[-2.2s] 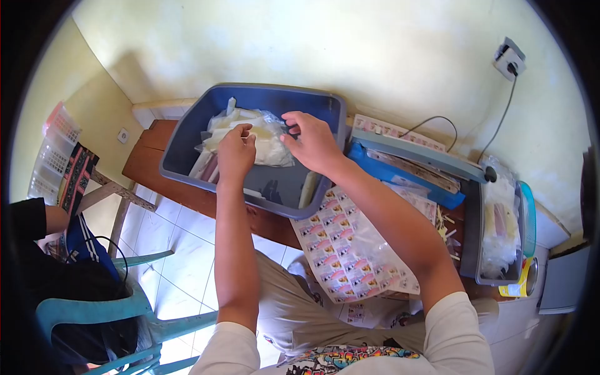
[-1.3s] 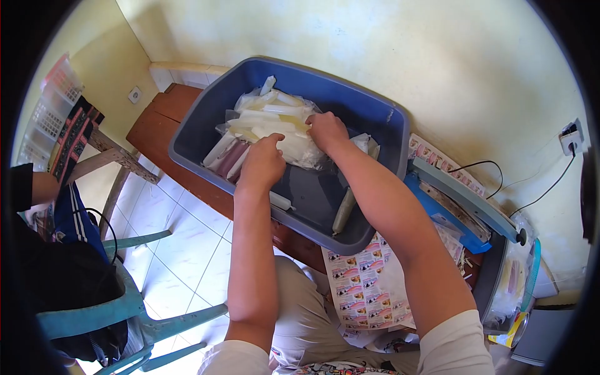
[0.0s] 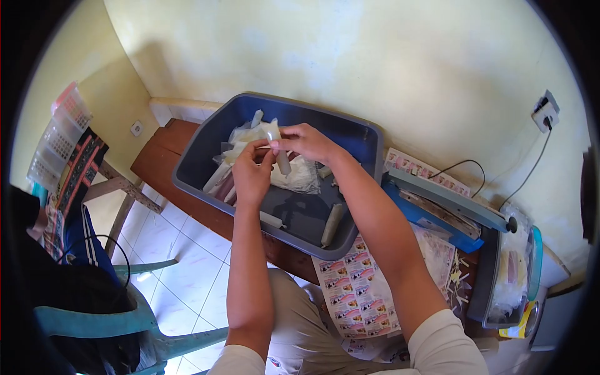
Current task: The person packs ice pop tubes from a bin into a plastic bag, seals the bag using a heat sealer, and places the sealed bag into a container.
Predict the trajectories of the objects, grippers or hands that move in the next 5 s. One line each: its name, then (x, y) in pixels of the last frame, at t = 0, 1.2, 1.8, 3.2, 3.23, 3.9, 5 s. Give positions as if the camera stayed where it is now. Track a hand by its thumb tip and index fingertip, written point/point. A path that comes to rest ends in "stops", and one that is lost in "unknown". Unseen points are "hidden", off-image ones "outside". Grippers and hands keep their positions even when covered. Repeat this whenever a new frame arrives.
clear plastic bag: (429, 251) (429, 278) (429, 270) (418, 260) stops
yellow ice pop tube: (279, 152) (441, 302) (446, 284) (438, 269) stops
left hand: (276, 151)/(272, 145) (416, 298)/(431, 276) (438, 289)/(442, 282) (412, 286)/(419, 268) (412, 286)/(419, 268) (413, 283)/(421, 263) (412, 284)/(422, 270)
right hand: (270, 142)/(270, 146) (438, 308)/(442, 297) (439, 285)/(442, 275) (431, 295)/(441, 281) (430, 297)/(440, 282) (427, 290)/(440, 267) (428, 291)/(436, 283)

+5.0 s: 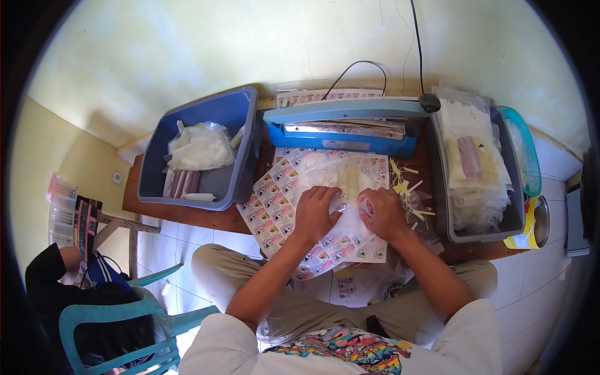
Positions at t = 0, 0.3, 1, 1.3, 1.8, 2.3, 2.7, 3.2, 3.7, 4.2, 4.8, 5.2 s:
clear plastic bag: (347, 184) (348, 185) (349, 192) (349, 191) (351, 188) (351, 189) (357, 173) stops
white ice pop tube: hidden hidden hidden hidden hidden hidden hidden hidden hidden (195, 154) (190, 152) (257, 152)
left hand: (337, 210)/(338, 192) (338, 211)/(339, 191) (321, 213)/(328, 189) (334, 216)/(332, 195) (334, 210)/(333, 197) (322, 213)/(328, 193) (206, 169)/(203, 158) (185, 170)/(186, 158) (194, 173)/(195, 163) (189, 171)/(188, 158) (191, 150)/(186, 144) (259, 154)/(260, 144)
right hand: (361, 212)/(364, 202) (361, 213)/(364, 201) (370, 212)/(367, 198) (360, 218)/(362, 203) (363, 213)/(366, 202) (353, 219)/(351, 197) (254, 195)/(244, 171) (204, 154)/(203, 143) (215, 157)/(215, 152) (198, 150)/(198, 144) (186, 149)/(190, 132) (261, 162)/(262, 130)

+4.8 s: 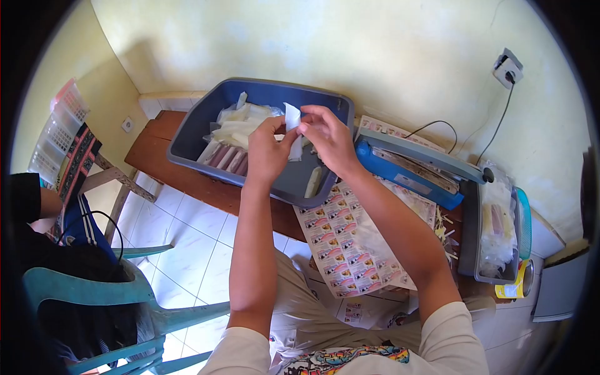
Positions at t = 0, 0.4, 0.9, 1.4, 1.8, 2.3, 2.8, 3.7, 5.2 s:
clear plastic bag: (377, 234) (377, 234) (409, 227) (415, 227) (414, 222) (410, 223) (412, 223) (403, 226) (404, 196)
white ice pop tube: (293, 131) (391, 167) (423, 238) (422, 251) (422, 241) (422, 239) (423, 222) (422, 228) hidden
left hand: (296, 130)/(289, 121) (401, 171)/(395, 161) (391, 247)/(402, 225) (411, 230)/(408, 226) (418, 239)/(416, 233) (399, 242)/(410, 229) (398, 239)/(409, 229) (374, 244)/(387, 229) (242, 151)/(240, 139)
right hand: (298, 126)/(303, 111) (395, 177)/(403, 150) (425, 248)/(428, 232) (425, 258)/(428, 248) (422, 243)/(430, 239) (415, 255)/(425, 236) (422, 240)/(430, 231) (423, 248)/(430, 238) (254, 150)/(257, 138)

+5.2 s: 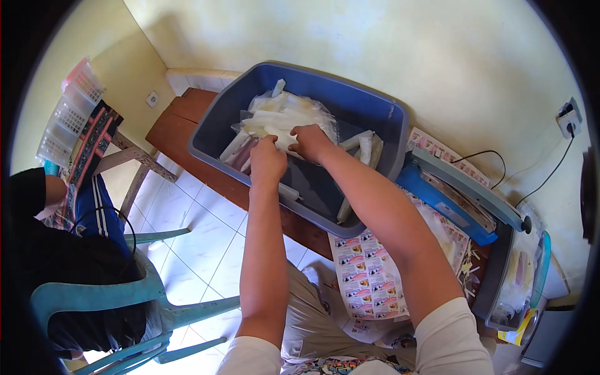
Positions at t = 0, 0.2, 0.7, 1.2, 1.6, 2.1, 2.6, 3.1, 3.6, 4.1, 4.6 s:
clear plastic bag: (444, 234) (444, 234) (444, 234) (444, 234) (444, 234) (438, 260) (443, 261) (440, 259) stops
yellow ice pop tube: hidden hidden hidden hidden (448, 270) (448, 270) (457, 265) (452, 260) (451, 257) (449, 261) (450, 263)
white ice pop tube: (284, 139) (287, 140) (289, 140) (350, 137) (454, 230) (446, 284) (451, 285) (454, 285) (457, 268) stops
left hand: (275, 152)/(274, 136) (279, 152)/(277, 136) (273, 150)/(272, 132) (348, 152)/(344, 136) (442, 248)/(449, 225) (425, 284)/(436, 272) (448, 285)/(448, 281) (428, 286)/(442, 272) (433, 282)/(447, 276) (422, 274)/(433, 258) (423, 275)/(437, 257)
right hand: (289, 149)/(293, 134) (289, 152)/(292, 137) (293, 129)/(294, 126) (352, 134)/(357, 129) (451, 231)/(454, 213) (445, 291)/(450, 281) (448, 287)/(457, 286) (444, 291)/(458, 279) (448, 279)/(463, 272) (445, 285)/(457, 275) (448, 286)/(456, 272)

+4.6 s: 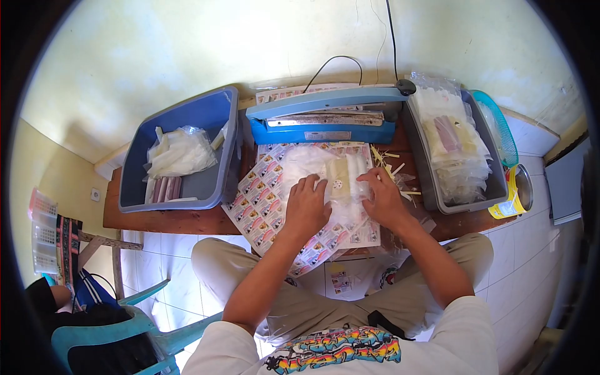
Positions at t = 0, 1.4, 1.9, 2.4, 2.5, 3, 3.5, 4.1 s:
clear plastic bag: (338, 180) (337, 180) (324, 158) stops
purple ice pop tube: (176, 188) (176, 188) (176, 188) (176, 188) (174, 189) (176, 189) (170, 179) (271, 154)
left hand: (326, 203)/(325, 180) (330, 197)/(320, 177) (180, 174)/(181, 164) (149, 191)/(151, 178) (152, 195)/(153, 182) (154, 195)/(156, 184) (154, 187)/(154, 179) (243, 167)/(244, 151)
right hand: (366, 199)/(361, 181) (351, 208)/(346, 186) (220, 172)/(212, 152) (173, 178)/(162, 179) (173, 182)/(164, 184) (174, 180)/(174, 180) (171, 178)/(167, 171) (272, 159)/(275, 144)

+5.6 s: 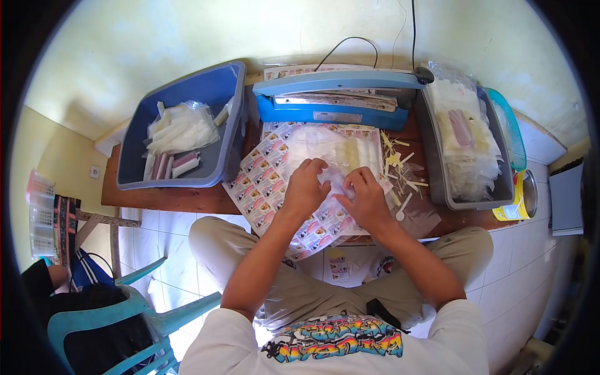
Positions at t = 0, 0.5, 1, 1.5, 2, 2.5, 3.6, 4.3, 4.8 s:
clear plastic bag: (345, 162) (344, 159) (337, 159) (310, 158) (310, 158) (310, 158) (310, 158) (337, 166) (343, 162)
purple ice pop tube: (336, 183) (335, 173) (333, 157) hidden hidden hidden hidden (332, 159) (332, 159)
purple ice pop tube: (186, 158) (186, 158) (186, 158) (186, 158) (186, 158) (194, 159) (232, 130) (354, 204) (341, 190)
left hand: (325, 181)/(325, 165) (320, 191)/(324, 176) (313, 190)/(323, 177) (242, 164)/(249, 149) (155, 150)/(160, 138) (167, 158)/(168, 152) (213, 130)/(217, 116) (324, 195)/(322, 182) (328, 188)/(326, 181)
right hand: (339, 196)/(348, 184) (338, 198)/(345, 182) (337, 191)/(346, 173) (294, 193)/(290, 166) (180, 147)/(172, 134) (194, 159)/(195, 155) (233, 134)/(238, 122) (358, 211)/(364, 200) (338, 193)/(346, 182)

